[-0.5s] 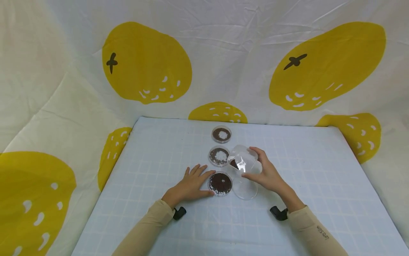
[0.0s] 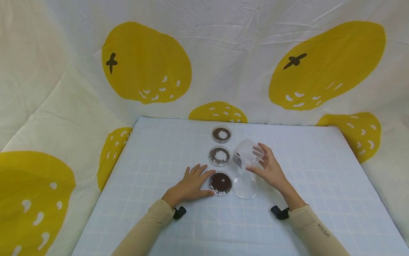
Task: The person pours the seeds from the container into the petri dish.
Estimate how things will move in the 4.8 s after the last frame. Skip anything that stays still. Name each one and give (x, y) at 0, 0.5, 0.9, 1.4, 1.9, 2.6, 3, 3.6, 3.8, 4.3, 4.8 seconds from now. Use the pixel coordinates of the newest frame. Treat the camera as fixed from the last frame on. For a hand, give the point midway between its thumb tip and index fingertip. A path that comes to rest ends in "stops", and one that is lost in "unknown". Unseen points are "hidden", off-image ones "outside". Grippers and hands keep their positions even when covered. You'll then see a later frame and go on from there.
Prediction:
clear plastic seed container: (247, 155) (252, 151) (261, 146) (273, 144) (286, 145) stops
right hand: (253, 156) (260, 154) (268, 150) (281, 147) (292, 146) (295, 147) (295, 143) (270, 149) (264, 156) (250, 174) (248, 185)

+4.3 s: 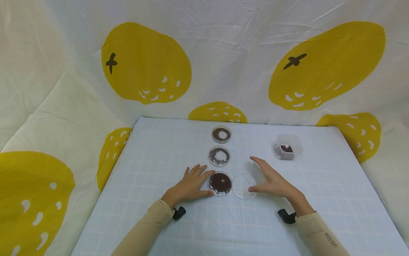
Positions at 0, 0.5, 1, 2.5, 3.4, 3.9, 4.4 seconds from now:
clear petri dish lid: (245, 186) (245, 186) (244, 186) (242, 179) (230, 182) (221, 182) (219, 183)
right hand: (250, 174) (248, 185) (247, 188) (234, 179) (221, 182) (218, 184) (214, 187)

